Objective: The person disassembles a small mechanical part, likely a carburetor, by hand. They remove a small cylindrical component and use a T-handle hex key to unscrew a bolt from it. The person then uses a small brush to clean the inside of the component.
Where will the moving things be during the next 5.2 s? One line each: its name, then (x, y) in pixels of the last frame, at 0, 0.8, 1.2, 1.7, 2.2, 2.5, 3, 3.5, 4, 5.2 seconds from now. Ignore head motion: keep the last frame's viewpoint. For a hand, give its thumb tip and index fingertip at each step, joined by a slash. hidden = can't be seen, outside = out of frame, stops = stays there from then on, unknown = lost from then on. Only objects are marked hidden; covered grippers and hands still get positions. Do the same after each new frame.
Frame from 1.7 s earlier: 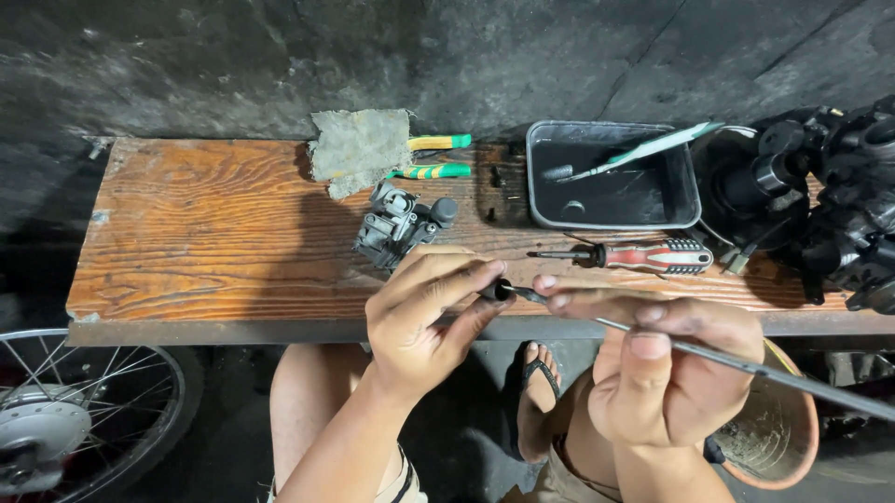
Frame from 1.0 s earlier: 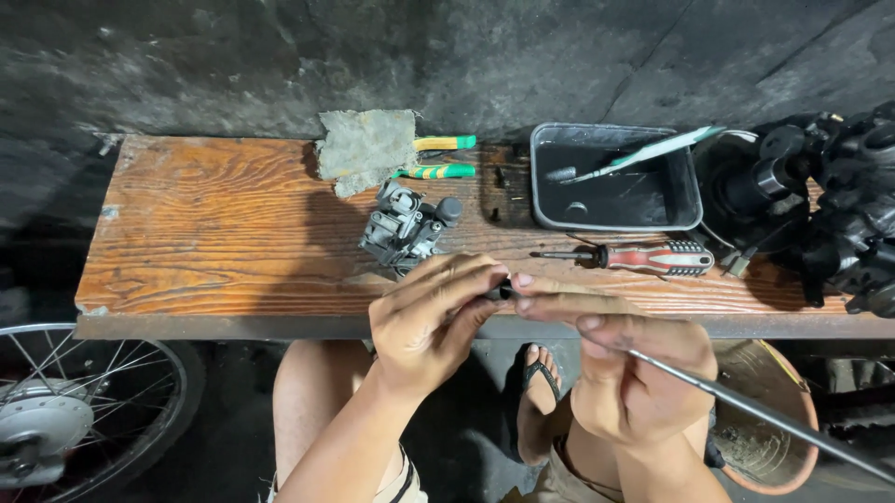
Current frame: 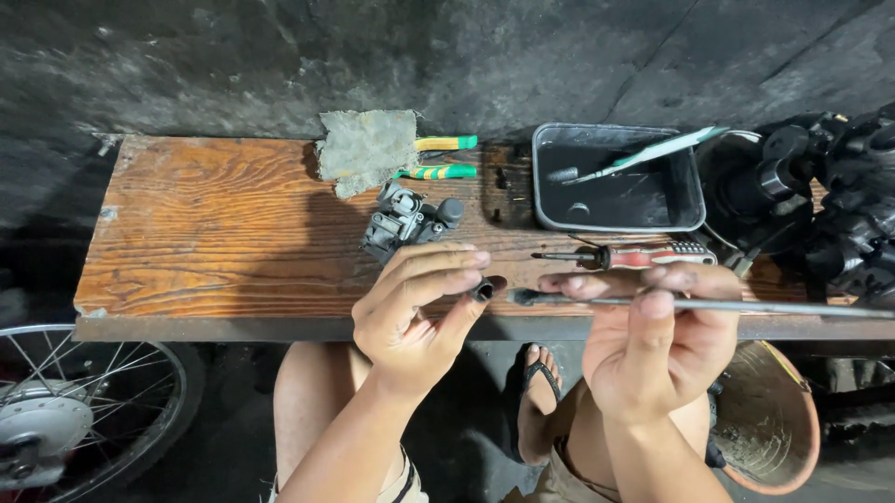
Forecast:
small dark metal tube: (477, 291) (469, 301) (483, 297) (480, 290) (481, 284) (488, 285) (495, 290) (477, 269) (484, 292) (489, 297)
long steel T-handle tool: (706, 305) (703, 321) (699, 338) (713, 323) (703, 295) (693, 331) (690, 361) (712, 330) (709, 297) (703, 333)
left hand: (483, 286)/(475, 278) (475, 291)/(458, 300) (481, 285)/(469, 296) (483, 282)/(472, 285) (490, 283)/(473, 274) (487, 278)/(479, 276) (495, 288)/(482, 295) (482, 264)/(472, 266) (499, 293)/(483, 279) (499, 296)/(490, 277)
right hand: (662, 297)/(663, 284) (647, 313)/(656, 299) (627, 324)/(636, 308) (670, 306)/(681, 298) (645, 283)/(651, 273) (624, 317)/(637, 305) (593, 322)/(591, 316) (662, 314)/(667, 293) (662, 289)/(661, 279) (636, 324)/(636, 314)

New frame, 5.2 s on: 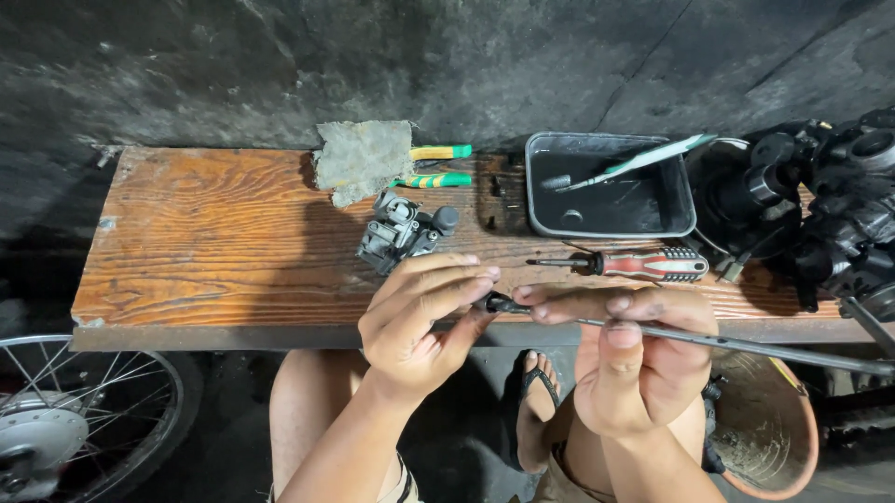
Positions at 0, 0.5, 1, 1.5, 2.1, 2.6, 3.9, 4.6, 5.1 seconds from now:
small dark metal tube: (484, 303) (491, 301) (484, 288) (475, 296) (470, 309) (465, 322) (469, 334) (474, 333) (478, 329)
long steel T-handle tool: (692, 337) (690, 353) (695, 369) (703, 299) (696, 304) (694, 303) (690, 302) (696, 328) (696, 351)
left hand: (493, 301)/(485, 283) (492, 300)/(488, 284) (492, 290)/(484, 273) (491, 295)/(469, 285) (500, 308)/(465, 295) (503, 326)/(476, 299) (500, 353)/(490, 305) (500, 343)/(490, 308) (502, 344)/(494, 306)
right hand: (627, 329)/(627, 319) (599, 330)/(599, 320) (630, 345)/(620, 323) (662, 292)/(669, 279) (653, 297)/(649, 286) (652, 296)/(647, 285) (651, 300)/(647, 289) (651, 331)/(643, 318) (634, 342)/(638, 331)

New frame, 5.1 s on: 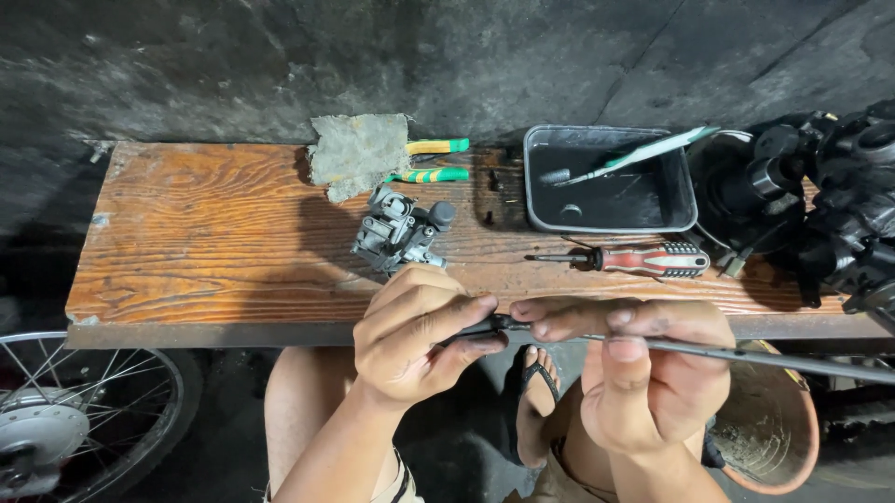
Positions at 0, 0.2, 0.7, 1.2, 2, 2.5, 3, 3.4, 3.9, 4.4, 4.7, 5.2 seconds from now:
small dark metal tube: (473, 327) (476, 326) (470, 327) (457, 311) (481, 322) (477, 323) (477, 315) (480, 317) (476, 322) (473, 320) (468, 316) (465, 316)
long steel T-handle tool: (695, 349) (694, 339) (697, 333) (722, 306) (613, 289) (613, 288) (613, 286) (609, 284) (607, 284) (607, 286) (606, 286) (653, 275)
left hand: (497, 342)/(489, 303) (500, 339)/(489, 303) (500, 339)/(492, 300) (482, 332)/(475, 281) (501, 334)/(497, 301) (498, 332)/(497, 303) (499, 325)/(494, 296) (500, 329)/(496, 296) (495, 328)/(499, 295) (493, 326)/(493, 301) (492, 325)/(485, 297) (491, 323)/(484, 298)
right hand: (632, 341)/(636, 328) (633, 335)/(631, 322) (608, 325)/(606, 317) (633, 303)/(618, 298) (497, 324)/(501, 297) (498, 322)/(505, 295) (497, 311)/(503, 292) (489, 314)/(499, 289) (494, 321)/(507, 293) (494, 319)/(506, 296) (494, 319)/(506, 297) (663, 254)/(577, 231)

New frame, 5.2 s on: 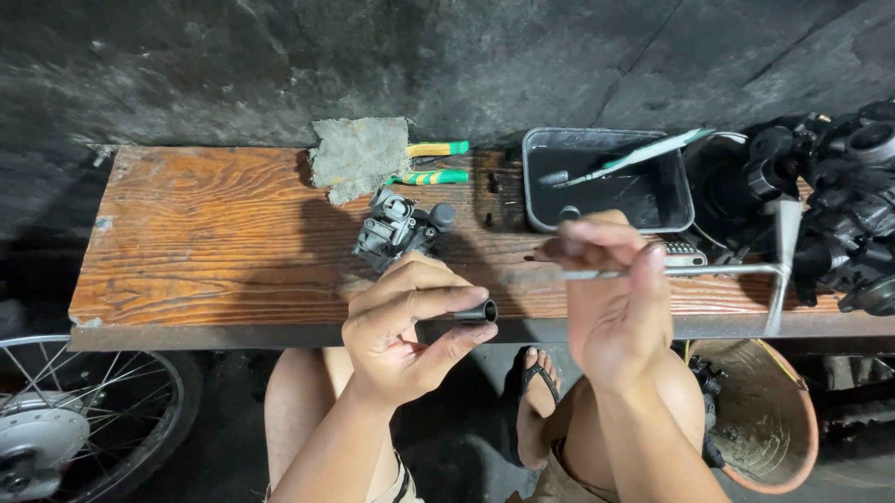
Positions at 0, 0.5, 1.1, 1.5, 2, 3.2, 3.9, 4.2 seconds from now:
small dark metal tube: (467, 313) (471, 314) (474, 312) (475, 307) (474, 292) (474, 301) (472, 285) (450, 287)
long steel T-handle tool: (650, 272) (698, 323) (693, 336) (691, 327) (714, 330) (693, 359) (704, 322) (701, 265)
left hand: (492, 320)/(485, 296) (497, 328)/(485, 294) (497, 324)/(489, 296) (499, 322)/(486, 294) (496, 307)/(487, 279) (484, 308)/(473, 300) (493, 298)/(475, 278) (476, 295)/(452, 278)
right hand: (660, 252)/(576, 231) (709, 312)/(621, 318) (678, 328)/(602, 319) (656, 308)/(595, 315) (746, 323)/(654, 313) (663, 350)/(600, 333) (731, 314)/(646, 303) (686, 263)/(614, 290)

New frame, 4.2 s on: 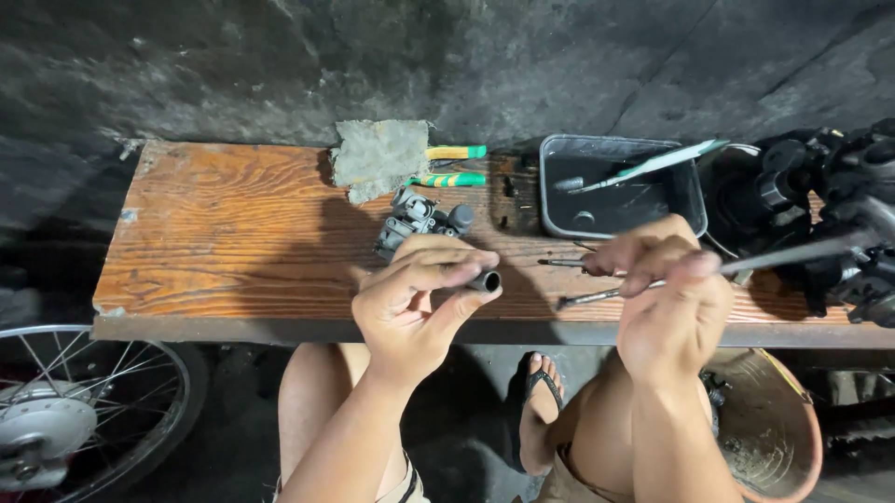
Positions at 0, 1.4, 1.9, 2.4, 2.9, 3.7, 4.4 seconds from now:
small dark metal tube: (473, 284) (431, 271) (509, 286) (525, 301) (521, 307) (517, 217) hidden
long steel T-handle tool: (720, 268) (433, 144) (451, 137) stops
left hand: (498, 293)/(476, 275) (445, 266)/(431, 259) (517, 289)/(499, 283) (531, 304)/(517, 295) (524, 310)/(512, 297) (532, 231)/(525, 208) (490, 191)/(516, 195)
right hand: (706, 266)/(632, 292) (445, 150)/(447, 138) (503, 291)/(491, 281) (511, 303)/(511, 289) (511, 301)/(510, 295) (517, 307)/(524, 309) (552, 283)/(558, 288)

